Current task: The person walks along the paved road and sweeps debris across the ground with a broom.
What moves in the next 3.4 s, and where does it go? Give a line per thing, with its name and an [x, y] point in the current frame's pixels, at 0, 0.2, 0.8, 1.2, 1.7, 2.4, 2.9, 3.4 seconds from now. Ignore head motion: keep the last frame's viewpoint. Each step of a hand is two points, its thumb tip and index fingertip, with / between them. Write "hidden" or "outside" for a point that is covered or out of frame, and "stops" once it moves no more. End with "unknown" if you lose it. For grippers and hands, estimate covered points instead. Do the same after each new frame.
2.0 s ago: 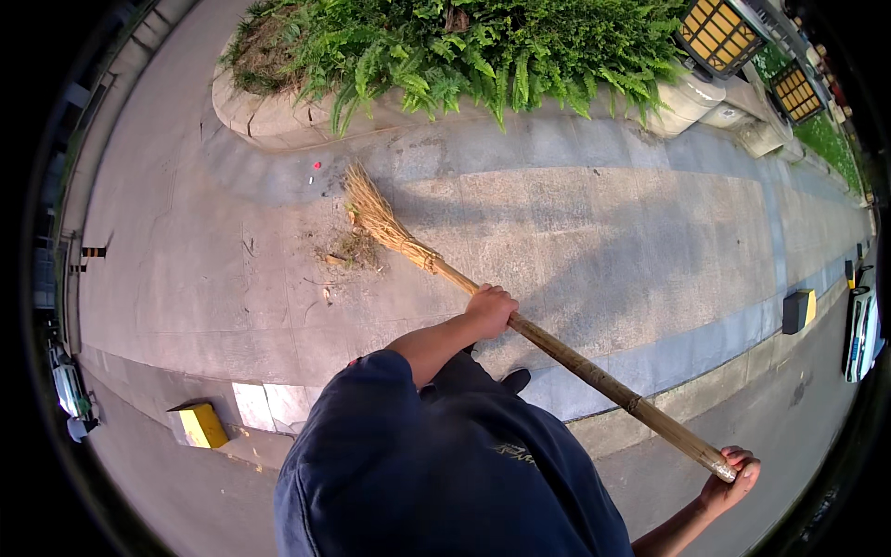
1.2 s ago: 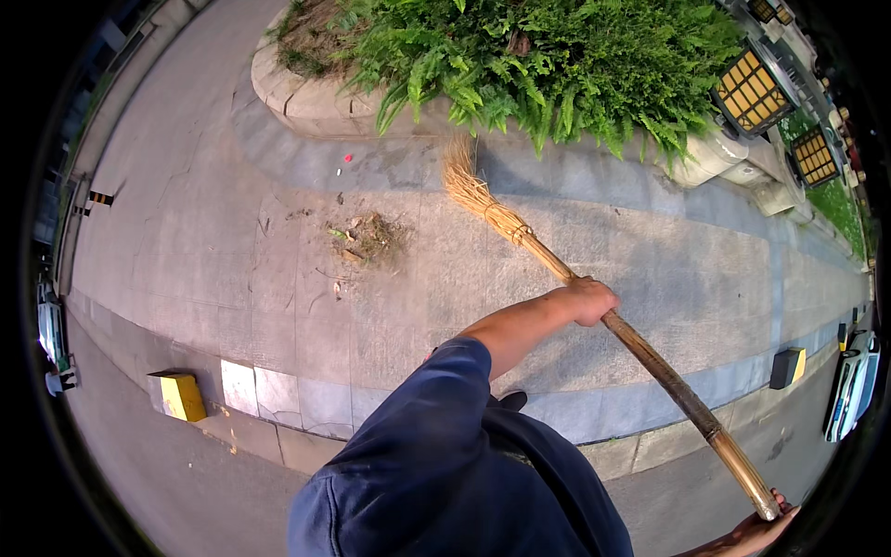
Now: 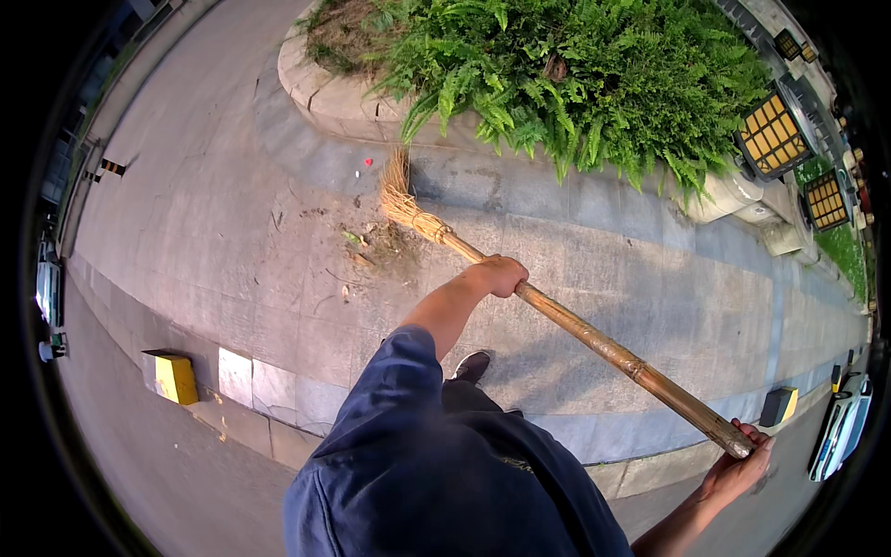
straw broom with bamboo handle: [532, 295] [550, 294] [534, 245] [492, 248] [484, 234] [480, 211] [457, 226] [423, 251]
left hand: [510, 291]/[518, 288] [524, 288]/[532, 285] [507, 244]/[516, 241] [467, 245]/[475, 244] [459, 237]/[468, 236] [465, 218]/[473, 216] [442, 230]/[449, 223] [409, 253]/[416, 249]
right hand: [774, 443]/[755, 437] [806, 433]/[790, 430] [827, 372]/[809, 364] [778, 354]/[757, 349] [789, 330]/[769, 325] [792, 290]/[770, 288] [768, 295]/[747, 297] [708, 314]/[690, 315]

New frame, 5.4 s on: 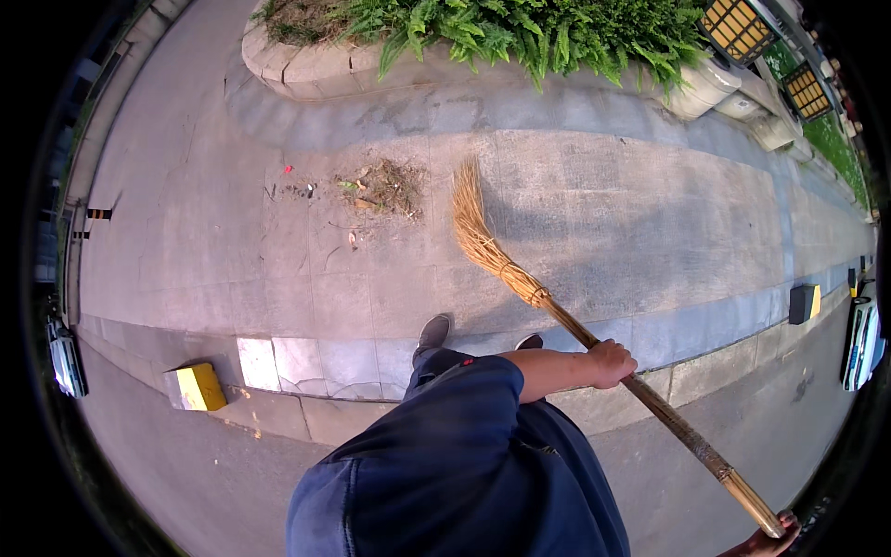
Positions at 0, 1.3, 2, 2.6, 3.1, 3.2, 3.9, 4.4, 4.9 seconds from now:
straw broom with bamboo handle: [593, 344] [487, 425] [500, 367] [329, 322] [384, 343] [389, 340] [251, 268] [311, 332] [258, 322]
pile of dry leaves and litter: [384, 188] [384, 188] [384, 188] [234, 198] [209, 210] [209, 210] [202, 197] [216, 199] [186, 197]
left hand: [614, 373]/[616, 371] [472, 420]/[476, 418] [507, 394]/[509, 394] [326, 308]/[334, 308] [382, 329]/[383, 329] [390, 326]/[392, 327] [265, 258]/[271, 260] [325, 359]/[329, 360] [265, 312]/[271, 309]
right hand: [796, 524]/[790, 522] [683, 542]/[673, 543] outside [498, 502]/[482, 497] [535, 556]/[522, 548] outside [324, 465]/[318, 457] outside [363, 514]/[360, 507]

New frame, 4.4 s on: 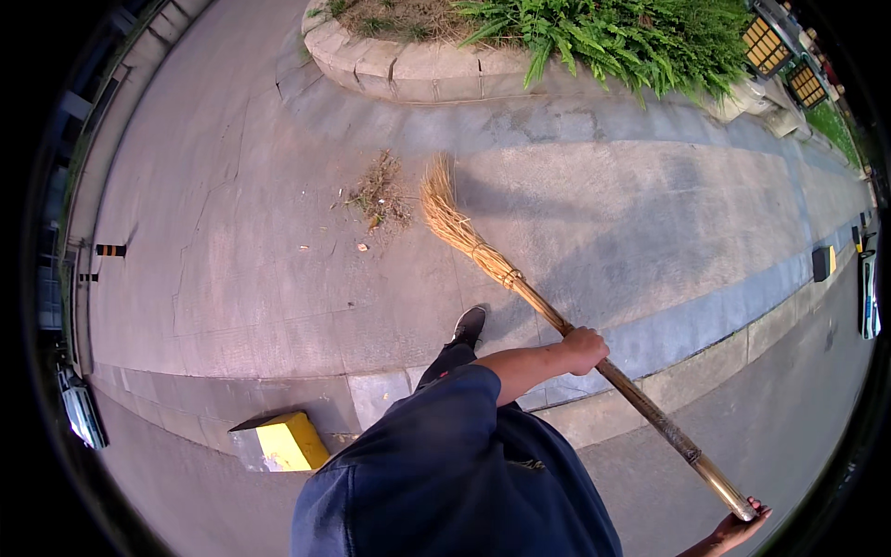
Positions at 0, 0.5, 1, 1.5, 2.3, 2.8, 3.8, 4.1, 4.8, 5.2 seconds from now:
straw broom with bamboo handle: [571, 333] [500, 339] [508, 307] [382, 295] [476, 465] [448, 424] [435, 420] [388, 408] [416, 376] [325, 337]
pile of dry leaves and litter: [379, 195] [315, 193] [288, 192] [291, 180] [311, 193] [311, 193] [311, 193] [249, 225] [253, 193] [240, 189]
left hand: [582, 359]/[585, 358] [476, 329]/[483, 325] [506, 301]/[508, 300] [377, 291]/[383, 289] [486, 498]/[489, 497] [453, 452]/[455, 450] [436, 453]/[438, 453] [407, 437]/[410, 436] [427, 413]/[428, 412] [339, 326]/[342, 325]
right hand: [767, 509]/[760, 505] [687, 469]/[679, 467] [687, 520]/[678, 511] [601, 467]/[595, 457] outside outside outside outside outside [446, 541]/[441, 530]

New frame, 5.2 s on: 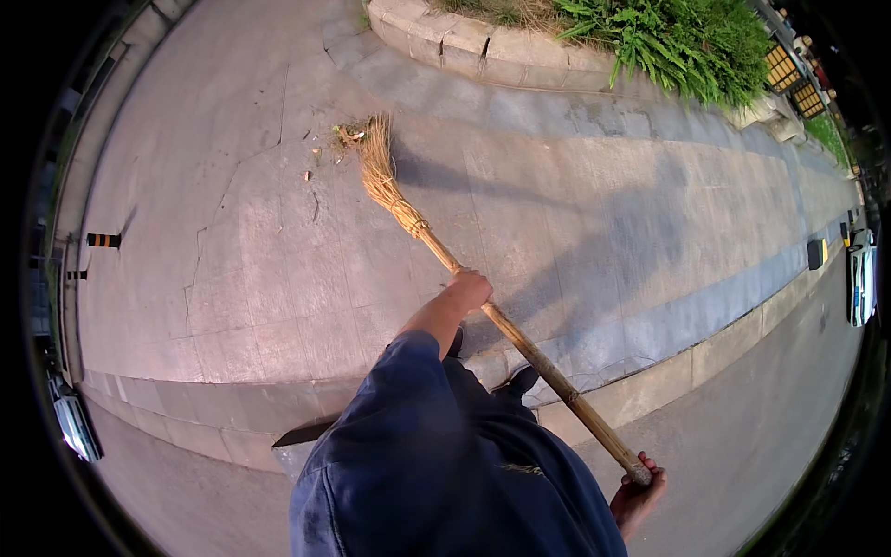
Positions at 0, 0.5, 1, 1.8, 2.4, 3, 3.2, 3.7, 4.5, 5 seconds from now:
straw broom with bamboo handle: [493, 312] [496, 297] [438, 288] [455, 244] [517, 198] [501, 193] [525, 177] [475, 136] [428, 100] [466, 33]
pile of dry leaves and litter: [355, 136] [294, 135] [291, 133] [305, 135] stops
left hand: [479, 303]/[482, 302] [517, 327]/[517, 325] [459, 316]/[459, 312] [453, 251]/[456, 251] [533, 241]/[536, 241] [485, 201]/[488, 201] [510, 188]/[511, 187] [465, 148]/[467, 147] [418, 117]/[422, 117] [457, 61]/[461, 61]
right hand: [672, 475]/[662, 469] [712, 478]/[706, 474] [675, 436]/[666, 435] [668, 445]/[654, 440] [722, 487]/[711, 483] [716, 349]/[703, 348] [737, 338]/[723, 335] [727, 255]/[710, 256] [688, 133]/[667, 145] [684, 53]/[668, 64]

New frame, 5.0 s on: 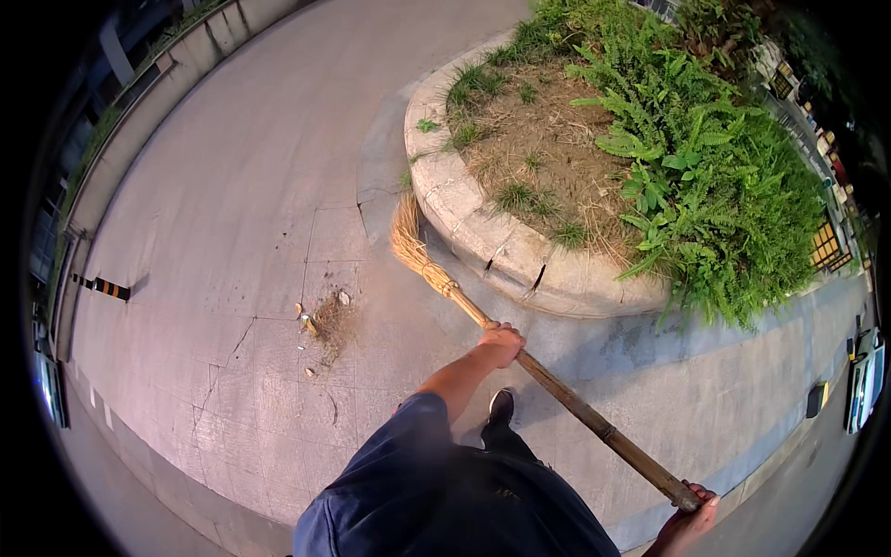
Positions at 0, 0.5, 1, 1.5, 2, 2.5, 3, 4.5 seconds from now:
straw broom with bamboo handle: [526, 359] [522, 334] [462, 301] [445, 246] [460, 271] [428, 315] [408, 184] [416, 355]
pile of dry leaves and litter: [329, 323] [329, 323] [329, 323] [329, 323] [329, 323] [329, 323] [311, 273] [312, 220]
left hand: [507, 357]/[512, 354] [497, 334]/[499, 334] [446, 304]/[449, 304] [437, 261]/[440, 260] [445, 294]/[446, 291] [441, 360]/[436, 356] [412, 206]/[410, 206] [432, 373]/[428, 374]
right hand: [718, 498]/[701, 496] [717, 434]/[701, 436] [681, 387]/[660, 392] [670, 302]/[653, 312] [671, 184]/[656, 186] [478, 104]/[483, 115] [595, 14]/[604, 27] [467, 135]/[469, 142]

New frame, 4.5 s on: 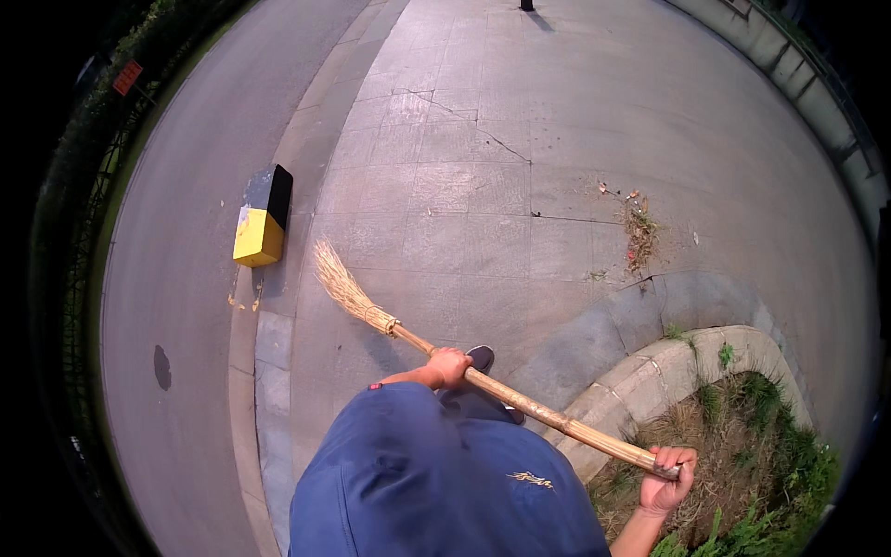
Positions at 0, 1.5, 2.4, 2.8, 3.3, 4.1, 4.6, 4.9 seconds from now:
straw broom with bamboo handle: [479, 379] [508, 359] [574, 269] [582, 312] [446, 259] [345, 197] [366, 155] [361, 201]
left hand: [465, 376]/[465, 371] [500, 363]/[499, 358] [577, 276]/[577, 275] [573, 309]/[572, 307] [442, 270]/[445, 268] [358, 225]/[362, 224] [393, 185]/[397, 182] [372, 228]/[377, 227]
right hand: [689, 465]/[682, 464] [749, 415]/[746, 403] [752, 511]/[753, 497] [761, 505]/[763, 490] [662, 342]/[656, 329] [472, 188]/[494, 173] [414, 160]/[438, 146] [488, 214]/[506, 200]

